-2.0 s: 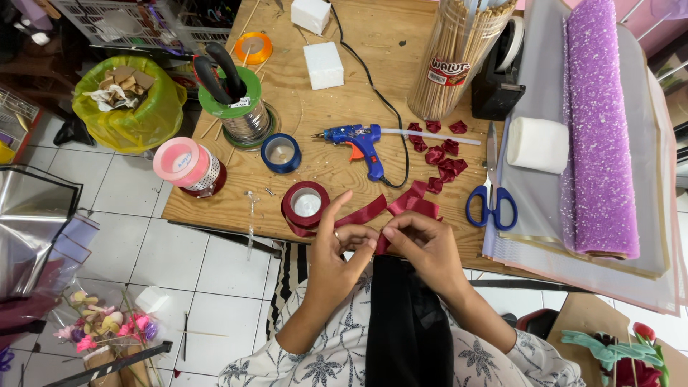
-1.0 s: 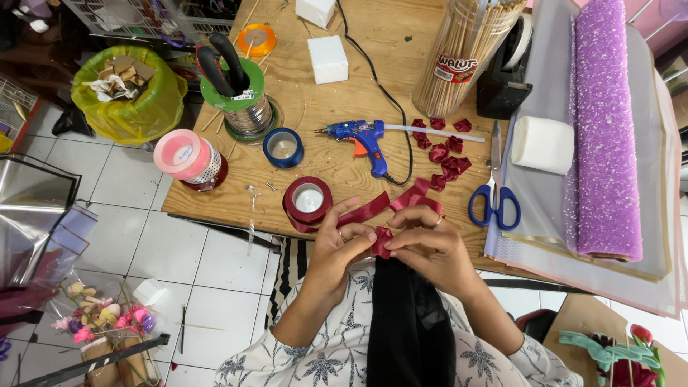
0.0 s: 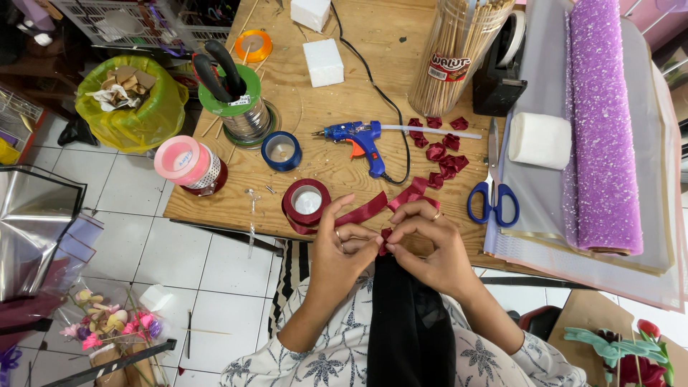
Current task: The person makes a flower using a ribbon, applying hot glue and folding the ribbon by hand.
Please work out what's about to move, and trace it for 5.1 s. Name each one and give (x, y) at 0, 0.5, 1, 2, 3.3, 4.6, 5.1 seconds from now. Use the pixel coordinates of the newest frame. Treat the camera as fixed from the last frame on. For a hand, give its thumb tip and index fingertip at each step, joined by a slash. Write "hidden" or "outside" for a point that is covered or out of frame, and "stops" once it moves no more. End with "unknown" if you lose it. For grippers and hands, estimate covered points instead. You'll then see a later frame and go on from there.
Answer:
folded red ribbon petal: (385, 240) (382, 237) (389, 234) (392, 233) (396, 230) hidden (465, 187)
left hand: (379, 243)/(353, 197) (374, 238)/(351, 199) (384, 246)/(357, 195) (374, 232)/(357, 197) (377, 234)/(359, 197) (376, 234)/(381, 223) (375, 228)/(383, 214)
right hand: (389, 245)/(392, 240) (387, 246)/(388, 242) (391, 245)/(395, 239) (397, 231)/(408, 208) (400, 215)/(397, 226) (486, 128)/(489, 123) (489, 133)/(497, 118)

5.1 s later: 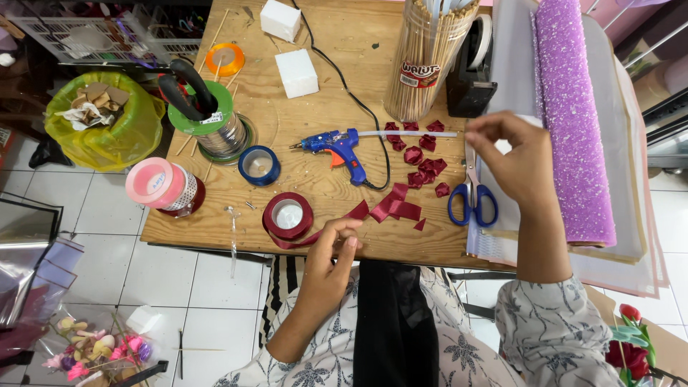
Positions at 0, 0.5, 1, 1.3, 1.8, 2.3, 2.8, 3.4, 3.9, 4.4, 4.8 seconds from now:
folded red ribbon petal: (442, 190) (438, 165) hidden hidden hidden hidden hidden hidden hidden hidden hidden
left hand: (354, 238)/(361, 223) (369, 243)/(380, 234) (349, 234)/(357, 208) (363, 251)/(364, 217) (388, 259)/(404, 240) (387, 262)/(398, 240) (384, 266)/(404, 244) (373, 251)/(383, 239) (381, 252)/(367, 226) (358, 237)/(363, 231) (345, 234)/(354, 242)
right hand: (461, 136)/(467, 122) (440, 162)/(443, 156) (374, 245)/(371, 228) (376, 242)/(374, 240) (450, 202)/(447, 238) (378, 250)/(378, 247) (385, 233)/(388, 194) (462, 164)/(411, 191) (402, 221)/(367, 228) (400, 214)/(406, 196) (399, 221)/(405, 217)

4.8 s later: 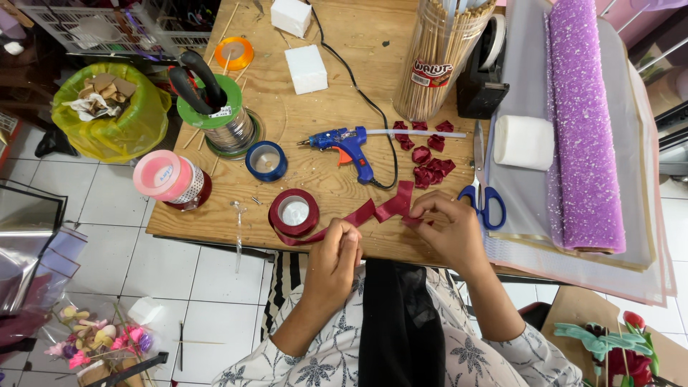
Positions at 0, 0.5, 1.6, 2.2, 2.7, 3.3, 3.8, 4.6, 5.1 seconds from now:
blue hot glue gun: (345, 142) (345, 142) (341, 142) (362, 130) (350, 139) (353, 151) (340, 153) (351, 156) (406, 148)
short red ribbon piece: (413, 216) (362, 261) (325, 231) (336, 229) hidden hidden hidden hidden (336, 196)
left hand: (352, 233)/(361, 242) (357, 238)/(356, 225) (323, 226)/(321, 210) (333, 226)/(331, 219) (349, 178)/(352, 168) (374, 182)/(373, 173) (365, 183)/(364, 177) (375, 192)/(370, 172) (334, 196)/(327, 176)
right hand: (406, 222)/(413, 218) (375, 254)/(355, 258) (360, 159)/(366, 139) (365, 165)/(383, 136) (368, 166)/(377, 143) (379, 182)/(381, 171) (452, 141)/(453, 148) (379, 172)/(376, 157) (402, 165)/(418, 155)

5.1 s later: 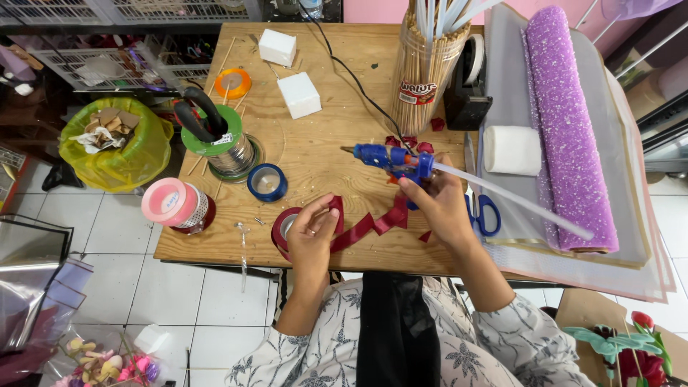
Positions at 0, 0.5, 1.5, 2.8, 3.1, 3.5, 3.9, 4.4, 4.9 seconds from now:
blue hot glue gun: (400, 163) (401, 210) (397, 216) (394, 226) (393, 224) (389, 233) (386, 234) (366, 169) (338, 160)
short red ribbon piece: (337, 213) (337, 223) (340, 223) (325, 215) (326, 216) (327, 217) (327, 217) (333, 218) (349, 226)
left hand: (335, 213)/(327, 194) (335, 220)/(312, 200) (339, 221)/(313, 201) (324, 218)/(297, 206) (326, 218)/(299, 206) (329, 219)/(300, 208) (328, 218)/(297, 206) (331, 220)/(296, 201) (344, 226)/(313, 205)
right hand: (397, 180)/(412, 170) (407, 223)/(421, 199) (402, 230)/(416, 205) (399, 240)/(408, 215) (400, 239)/(407, 214) (395, 248)/(403, 223) (395, 249)/(402, 225) (369, 196)/(377, 167) (367, 197)/(356, 187)

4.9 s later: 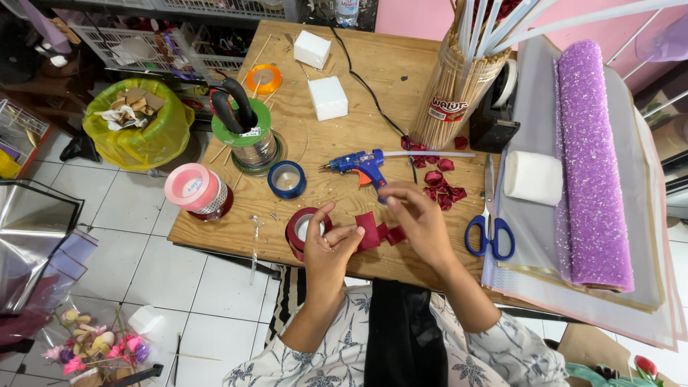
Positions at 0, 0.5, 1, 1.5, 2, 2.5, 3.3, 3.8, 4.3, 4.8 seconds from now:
short red ribbon piece: (367, 229) (387, 239) (386, 241) (386, 241) (392, 250) (393, 254) (388, 260) (390, 253) (395, 253) (394, 258)
left hand: (362, 229)/(333, 205) (384, 241)/(352, 201) (384, 242)/(357, 203) (382, 243)/(355, 202) (390, 246)/(367, 203) (391, 249)/(370, 207) (387, 249)/(371, 213) (389, 255)/(367, 211) (395, 261)/(372, 207) (390, 254)/(372, 214)
right hand: (389, 203)/(379, 191) (396, 235)/(399, 226) (398, 243)/(393, 241) (411, 240)/(403, 231) (397, 247)/(401, 235) (401, 251)/(405, 246) (401, 256)/(397, 257) (402, 257)/(395, 255) (398, 251)/(397, 248) (407, 256)/(402, 242)

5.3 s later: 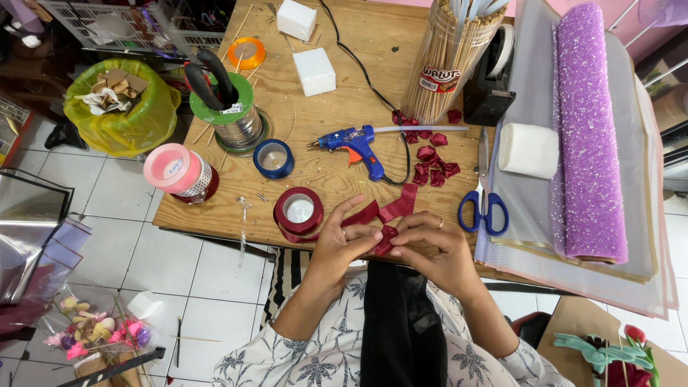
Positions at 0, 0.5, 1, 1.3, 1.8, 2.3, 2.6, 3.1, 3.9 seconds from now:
left hand: (381, 235)/(362, 199) (386, 243)/(362, 193) (381, 235)/(361, 195) (377, 231)/(361, 199) (376, 231)/(356, 196) (385, 242)/(357, 191) (382, 240)/(356, 192) (390, 248)/(351, 184) (387, 244)/(362, 190)
right hand: (389, 253)/(393, 246) (392, 247)/(397, 243) (391, 241)/(397, 238) (385, 247)/(387, 241) (385, 242)/(386, 238) (389, 243)/(394, 239) (383, 244)/(393, 241) (390, 244)/(395, 212) (408, 220)/(406, 206)

